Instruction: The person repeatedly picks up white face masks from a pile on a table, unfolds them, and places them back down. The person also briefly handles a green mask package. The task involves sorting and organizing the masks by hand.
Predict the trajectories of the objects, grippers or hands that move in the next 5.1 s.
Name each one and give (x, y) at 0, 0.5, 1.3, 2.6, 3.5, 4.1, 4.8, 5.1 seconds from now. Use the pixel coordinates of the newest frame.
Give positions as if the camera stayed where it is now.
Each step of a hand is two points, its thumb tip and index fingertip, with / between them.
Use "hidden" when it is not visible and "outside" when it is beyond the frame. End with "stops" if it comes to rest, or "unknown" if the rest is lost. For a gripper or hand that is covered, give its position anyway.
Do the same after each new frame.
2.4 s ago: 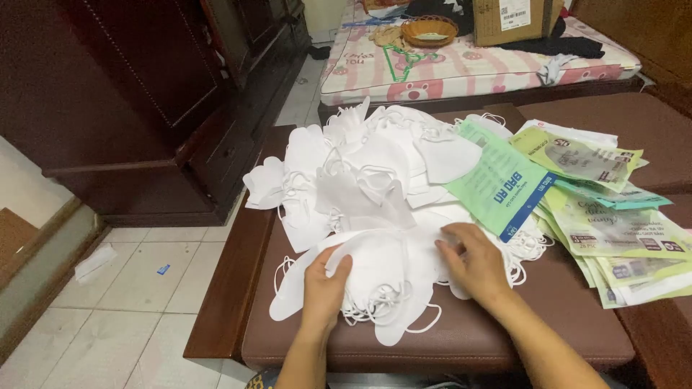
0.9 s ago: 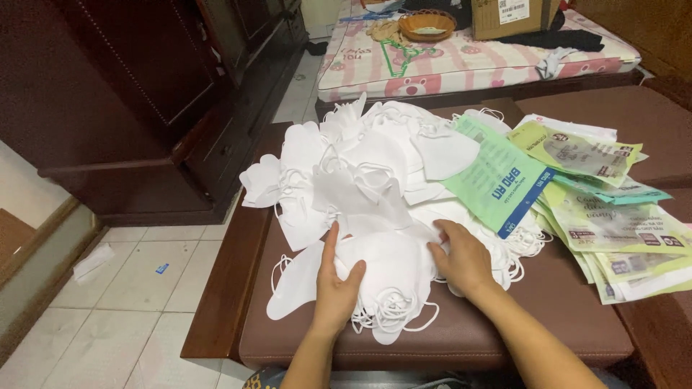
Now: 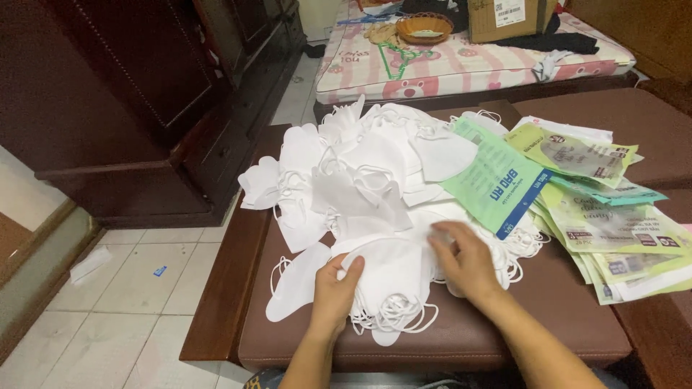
stack of white face masks: (385, 281) (384, 282) (385, 280) (341, 254) (363, 268) (362, 266) (371, 283) (382, 286)
white face mask: hidden hidden hidden (472, 268) (469, 270) (496, 266) (410, 271) (383, 282)
left hand: (360, 259)/(368, 252) (361, 261)/(367, 255) (360, 256)/(364, 256) (313, 248)/(317, 237) (341, 256)/(346, 244) (339, 256)/(344, 243) (355, 252)/(368, 248) (361, 258)/(366, 251)
right hand: (433, 240)/(431, 227) (448, 230)/(446, 221) (433, 249)/(429, 244) (510, 216)/(511, 215) (481, 241)/(497, 209) (506, 238)/(518, 200) (435, 254)/(439, 227) (414, 268)/(419, 238)

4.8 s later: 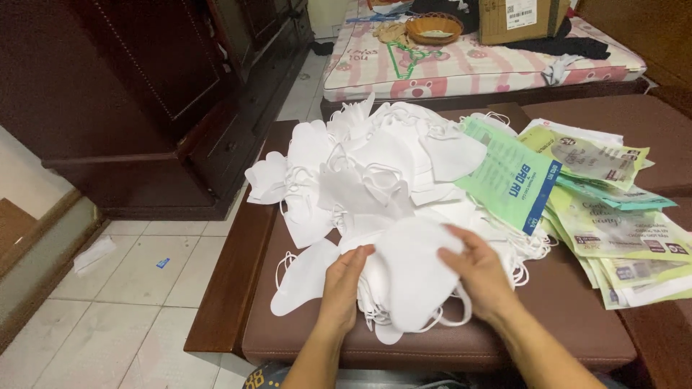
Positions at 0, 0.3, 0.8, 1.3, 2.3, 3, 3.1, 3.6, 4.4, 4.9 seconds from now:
stack of white face masks: (376, 281) (387, 284) (343, 261) (358, 262) (352, 260) (336, 260) (342, 260) (350, 274) (349, 269) (345, 268)
white face mask: (416, 270) (389, 280) (345, 261) (359, 262) hidden hidden hidden hidden hidden hidden
white face mask: (407, 288) (406, 288) (404, 287) (420, 275) (352, 260) (335, 260) (342, 260) hidden hidden hidden
white face mask: hidden hidden hidden hidden (408, 251) (392, 179) (402, 190) (394, 280) (349, 269) (345, 268)
white face mask: hidden hidden hidden hidden hidden hidden hidden (369, 197) (369, 202) (407, 225)
left hand: (362, 250)/(374, 246) (368, 256)/(372, 249) (316, 240)/(322, 233) (333, 240)/(340, 236) (323, 239)/(326, 232) (314, 240)/(315, 233) (319, 239)/(325, 235) (336, 244)/(349, 244) (331, 245)/(339, 242) (319, 256)/(336, 249)
right hand: (441, 254)/(446, 228) (420, 267)/(425, 238) (415, 271)/(427, 235) (445, 245)/(442, 241) (425, 254)/(424, 248) (424, 193)/(423, 193) (435, 191)/(435, 188) (413, 245)/(408, 247) (389, 231)/(404, 205) (433, 199)/(431, 193)

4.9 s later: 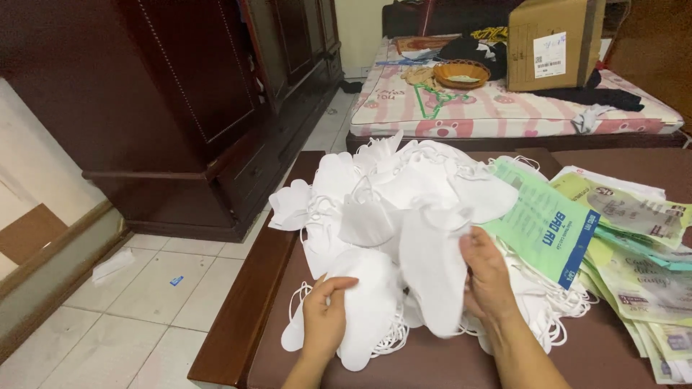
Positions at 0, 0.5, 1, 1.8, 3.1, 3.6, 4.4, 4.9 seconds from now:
stack of white face masks: (364, 305) (375, 311) (339, 299) (336, 294) (319, 281) (317, 284) (356, 300) (347, 300)
white face mask: (435, 265) (394, 310) (339, 299) (335, 295) hidden hidden hidden hidden
white face mask: hidden (427, 240) (404, 240) (404, 249) (319, 275) (317, 277) hidden hidden
white face mask: hidden hidden hidden hidden (380, 292) (382, 278) (363, 284) (378, 269)
left hand: (338, 289)/(357, 283) (366, 278)/(369, 273) (302, 277)/(311, 262) (310, 271)/(319, 260) (289, 274)/(299, 261) (287, 275)/(299, 263) (324, 270)/(334, 292) (315, 268)/(337, 270)
right hand: (463, 240)/(460, 232) (404, 276)/(402, 279) (404, 273)/(402, 261) (434, 231)/(439, 229) (383, 293)/(385, 278) (398, 268)/(402, 262) (387, 255)/(381, 249) (406, 241)/(404, 243)

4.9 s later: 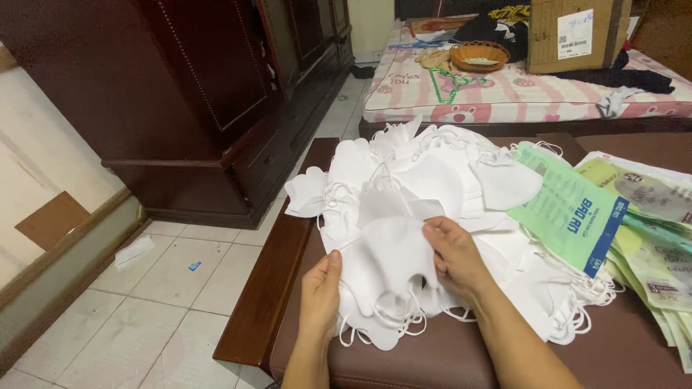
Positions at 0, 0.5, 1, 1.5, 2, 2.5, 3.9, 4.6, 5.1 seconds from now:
stack of white face masks: (368, 285) (351, 271) (349, 272) (348, 271) (336, 264) (326, 258) (326, 260) (348, 270) (343, 266)
white face mask: (398, 255) (351, 266) (349, 266) hidden hidden hidden hidden hidden hidden
white face mask: hidden (402, 280) (398, 285) (391, 249) (336, 259) (326, 254) hidden hidden hidden
white face mask: hidden hidden hidden hidden (390, 284) (395, 256) (397, 231) (350, 266) (343, 264)
left hand: (336, 253)/(357, 256) (328, 263)/(316, 233) (321, 262)/(328, 251) (322, 259)/(330, 248) (308, 259)/(304, 239) (296, 258)/(303, 247) (299, 260)/(308, 251) (323, 257)/(327, 251) (317, 255)/(320, 250)
right hand: (426, 227)/(425, 230) (407, 241)/(404, 237) (403, 280)/(404, 271) (421, 244)/(426, 237) (390, 275)/(395, 249) (417, 240)/(416, 240) (424, 235)/(421, 233) (392, 267)/(391, 250) (396, 278)/(401, 256)

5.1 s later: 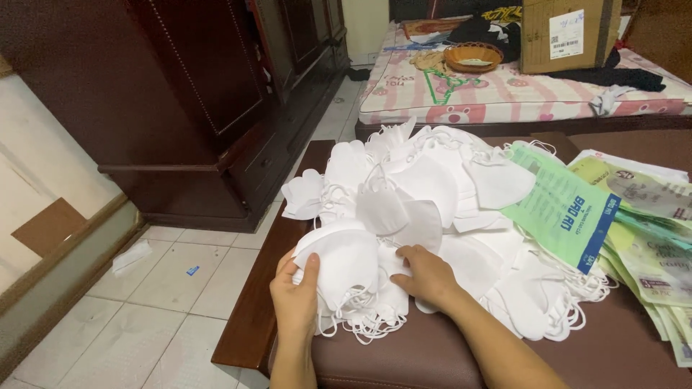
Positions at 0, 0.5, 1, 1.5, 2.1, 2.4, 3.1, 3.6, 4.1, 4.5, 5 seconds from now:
stack of white face masks: (339, 267) (329, 262) (359, 276) (367, 299) (365, 272) (366, 271) (372, 287) (364, 276) (369, 276) (371, 276) (364, 267)
white face mask: (391, 279) (401, 230) (362, 270) hidden hidden hidden hidden hidden hidden hidden hidden
left hand: (314, 256)/(317, 251) (305, 255)/(309, 252) (334, 262)/(332, 253) (341, 260)/(343, 259) (370, 317)/(341, 259) (368, 287)/(325, 234) (342, 260)/(338, 242) (352, 275)/(316, 232) (357, 275)/(344, 240) (362, 278)/(344, 245) (363, 277)/(332, 237)
right hand: (393, 278)/(398, 256) (425, 227)/(428, 227) (392, 252)/(388, 239) (376, 295)/(376, 262) (381, 286)/(375, 261) (376, 278)/(372, 257) (384, 276)/(384, 257) (407, 238)/(400, 225) (389, 263)/(389, 237) (393, 262)/(391, 242) (394, 261)/(388, 255)

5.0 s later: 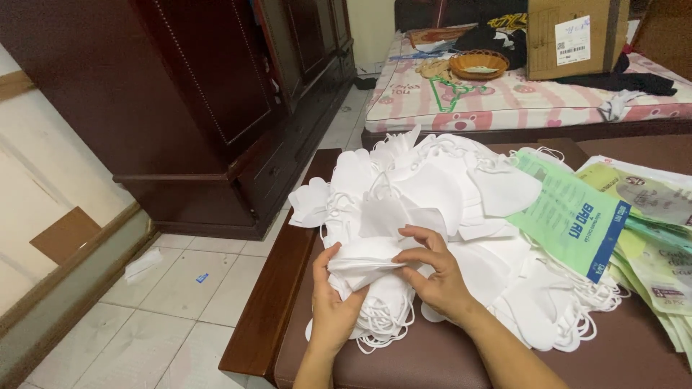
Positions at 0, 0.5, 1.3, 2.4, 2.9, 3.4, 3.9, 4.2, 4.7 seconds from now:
stack of white face masks: (370, 274) (370, 284) (330, 276) (339, 280) (363, 304) (368, 296) (357, 289) (358, 290) (386, 308)
white face mask: hidden hidden (390, 286) (406, 233) (386, 279) (368, 276) (352, 271) (353, 272) hidden
white face mask: hidden hidden (427, 232) (427, 232) (427, 232) (424, 230) (429, 225) (444, 261) (387, 289)
left hand: (369, 285)/(338, 245) (375, 302)/(369, 271) (319, 265)/(319, 253) (329, 269)/(275, 242) (344, 284)/(355, 277) (350, 273)/(350, 260) (337, 269)/(335, 257) (337, 269)/(331, 252) (370, 283)/(371, 271)
right hand: (400, 268)/(394, 262) (403, 271)/(399, 272) (387, 300)/(390, 265) (423, 238)/(433, 227) (412, 280)/(400, 256) (418, 245)/(414, 243) (452, 226)/(454, 227) (459, 236)/(454, 232) (407, 259)/(405, 257)

